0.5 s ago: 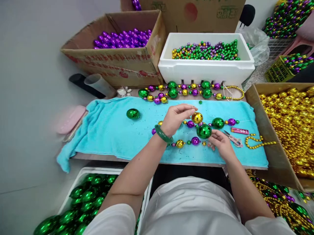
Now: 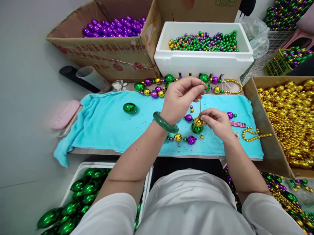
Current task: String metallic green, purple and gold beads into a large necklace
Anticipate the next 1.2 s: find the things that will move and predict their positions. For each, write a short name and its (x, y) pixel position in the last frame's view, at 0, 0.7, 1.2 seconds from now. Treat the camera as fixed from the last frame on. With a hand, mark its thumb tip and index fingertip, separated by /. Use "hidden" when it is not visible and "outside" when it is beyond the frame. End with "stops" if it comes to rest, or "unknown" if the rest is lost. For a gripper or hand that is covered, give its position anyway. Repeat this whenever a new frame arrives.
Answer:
gold oval bead: (198, 122) (200, 121) (218, 129)
large green oval bead: (197, 129) (196, 130) (203, 133)
long beading needle: (201, 104) (210, 89) (277, 71)
partly strung bead necklace: (188, 123) (173, 121) (173, 122)
left hand: (205, 86)/(205, 89) (207, 138)/(199, 117) (170, 138)/(172, 131)
right hand: (201, 117)/(200, 116) (209, 110)/(205, 107) (261, 98)/(257, 98)

